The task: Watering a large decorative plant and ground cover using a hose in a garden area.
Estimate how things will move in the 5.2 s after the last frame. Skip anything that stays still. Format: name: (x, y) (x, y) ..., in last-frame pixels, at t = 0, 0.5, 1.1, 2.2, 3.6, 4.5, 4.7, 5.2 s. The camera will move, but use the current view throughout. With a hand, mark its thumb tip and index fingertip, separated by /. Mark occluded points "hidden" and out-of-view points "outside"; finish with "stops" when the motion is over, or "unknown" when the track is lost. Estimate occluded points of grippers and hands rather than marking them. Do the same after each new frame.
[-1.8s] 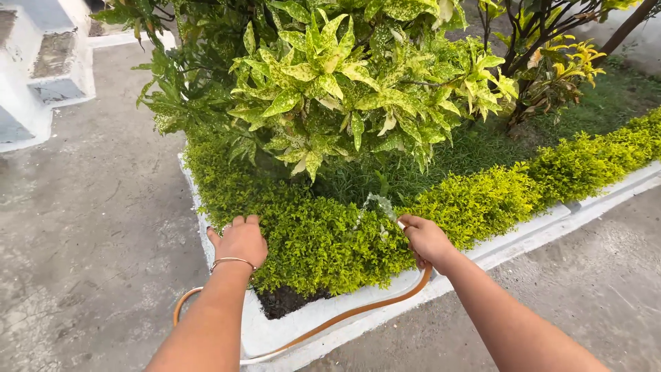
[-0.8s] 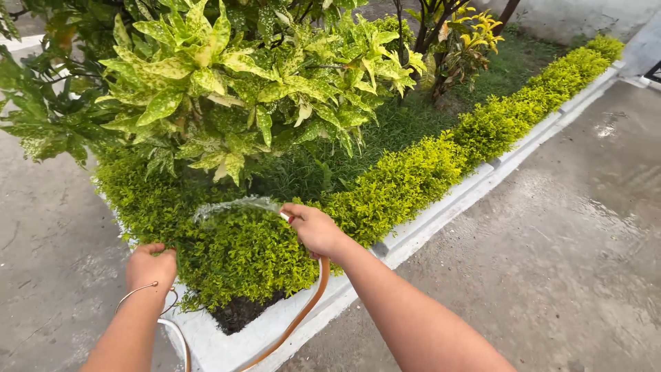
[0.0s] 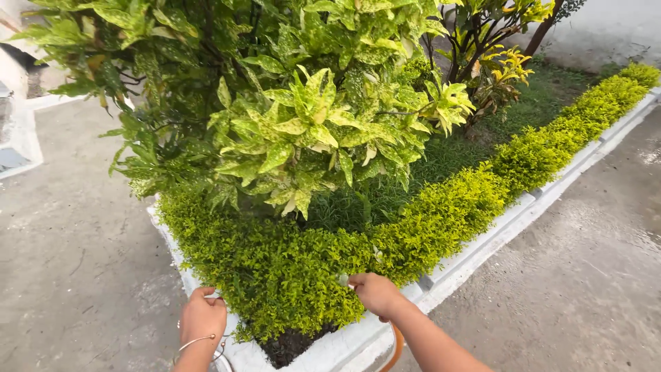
orange and white garden hose: (398, 349) (380, 341) (358, 345) (346, 352) (407, 325) (384, 337) (420, 331) (422, 332)
left hand: (218, 299)/(210, 290) (213, 286)/(216, 282) (199, 299)/(204, 298) (176, 257)/(187, 256) (166, 284)/(171, 283) (172, 277)/(179, 274) (163, 282)/(170, 279) (172, 288)/(178, 284)
right hand: (364, 287)/(351, 279) (347, 272)/(336, 264) (332, 274)/(322, 264) (318, 270)/(312, 256) (374, 263)/(368, 253) (337, 294)/(326, 287) (373, 290)/(364, 283) (371, 301)/(360, 296)

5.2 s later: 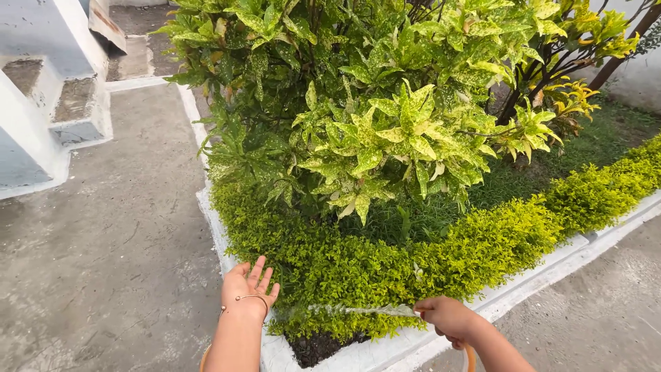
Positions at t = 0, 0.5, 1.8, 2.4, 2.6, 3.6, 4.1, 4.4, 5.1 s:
orange and white garden hose: (471, 359) (463, 359) (418, 352) (423, 356) (430, 358) (418, 352) (416, 303) (431, 304) outside
left hand: (244, 267)/(246, 264) (249, 268)/(250, 266) (247, 272)/(251, 267) (250, 277)/(253, 272) (254, 275)/(259, 269) (254, 268)/(261, 263) (255, 274)/(264, 266) (260, 270)/(268, 262) (293, 328)/(299, 313)
right hand: (421, 317)/(408, 310) (417, 307)/(405, 303) (385, 285)/(375, 275) (396, 282)/(387, 272) (396, 289)/(386, 281) (408, 273)/(403, 261) (420, 308)/(415, 292) (430, 314)/(421, 297) (496, 363)/(476, 338)

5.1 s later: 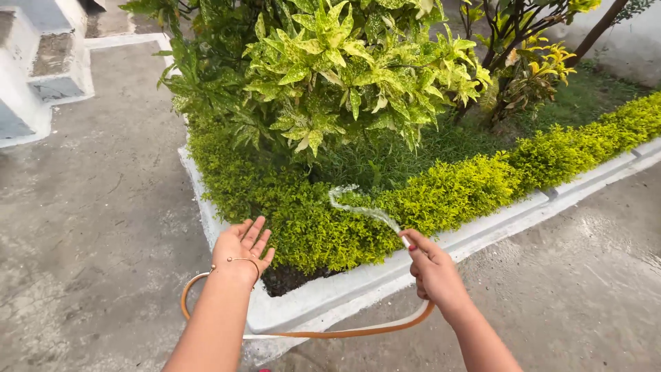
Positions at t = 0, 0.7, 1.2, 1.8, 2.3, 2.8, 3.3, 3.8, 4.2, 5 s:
orange and white garden hose: (356, 333) (350, 347) (337, 367) (440, 351) (400, 352) (397, 333) (405, 320) (387, 325) (390, 329) (425, 283)
left hand: (245, 226)/(253, 218) (206, 252)/(214, 241) (196, 269)/(207, 258) (208, 275)/(217, 261) (234, 276)/(239, 265) (235, 273)/(237, 261) (233, 270)/(234, 260) (229, 251)/(233, 241) (226, 249)/(229, 238) (219, 249)/(225, 235)
right hand: (410, 250)/(399, 235) (399, 258)/(390, 241) (400, 280)/(393, 258) (430, 283)/(420, 267) (435, 270)/(420, 260) (427, 249)/(413, 240) (427, 236)/(414, 225) (438, 232)/(426, 217) (442, 238)/(431, 222) (407, 230)/(399, 219)

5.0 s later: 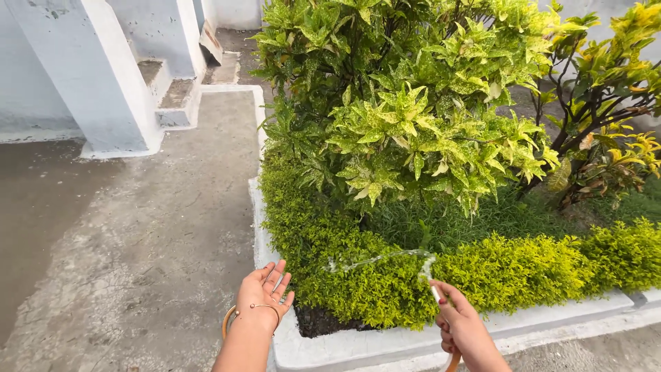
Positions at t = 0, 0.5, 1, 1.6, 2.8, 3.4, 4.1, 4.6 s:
orange and white garden hose: (453, 362) (449, 369) (449, 371) (447, 365) outside outside outside outside
left hand: (263, 271)/(271, 261) (267, 273)/(273, 266) (272, 273)/(276, 267) (266, 272)/(270, 268) (270, 273)/(277, 266) (276, 277)/(282, 269) (277, 278)/(284, 270) (280, 281)/(287, 272)
right hand: (441, 299)/(435, 285) (442, 295)/(437, 283) (435, 297)/(429, 283) (436, 293)/(429, 277) (442, 310)/(435, 296) (448, 328)/(441, 317) (462, 327)/(454, 313) (464, 343)/(455, 331)

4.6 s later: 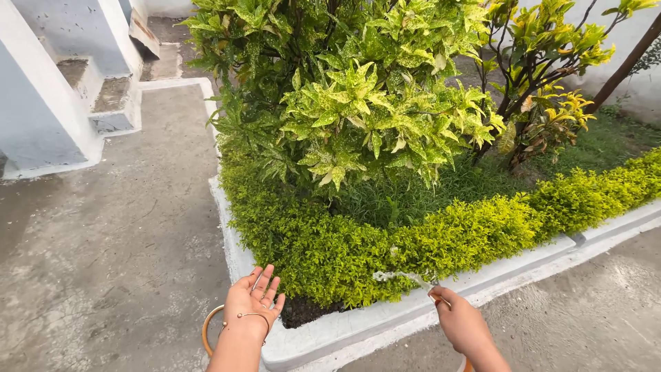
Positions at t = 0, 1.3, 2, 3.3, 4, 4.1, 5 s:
orange and white garden hose: (467, 365) (450, 351) (387, 252) (379, 238) (394, 311) (399, 320) (412, 321)
left hand: (255, 276)/(261, 267) (251, 279)/(258, 268) (402, 278)/(391, 262) (294, 201)/(291, 200) (344, 233)/(329, 223) (346, 236)/(330, 223) (301, 254)/(287, 252)
right hand: (439, 304)/(430, 294) (424, 297)/(415, 289) (385, 214)/(382, 218) (431, 204)/(417, 186) (410, 233)/(398, 218) (407, 234)/(396, 220) (418, 214)/(405, 203)

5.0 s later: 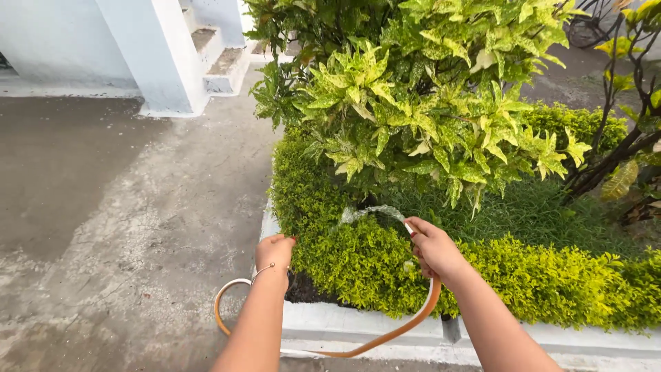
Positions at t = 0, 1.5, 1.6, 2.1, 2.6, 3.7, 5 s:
orange and white garden hose: (372, 344) (402, 366) (454, 353) (472, 345) (387, 364) outside outside
left hand: (293, 243)/(283, 237) (290, 237)/(292, 232) (293, 236)/(295, 232) (299, 238)/(302, 233) (283, 226)/(287, 221) (263, 219)/(273, 214) (277, 229)/(286, 218)
right hand: (414, 235)/(405, 220) (435, 280)/(426, 261) (436, 284)/(425, 266) (443, 295)/(431, 280) (440, 274)/(425, 258) (426, 278)/(418, 259) (476, 314)/(468, 303)

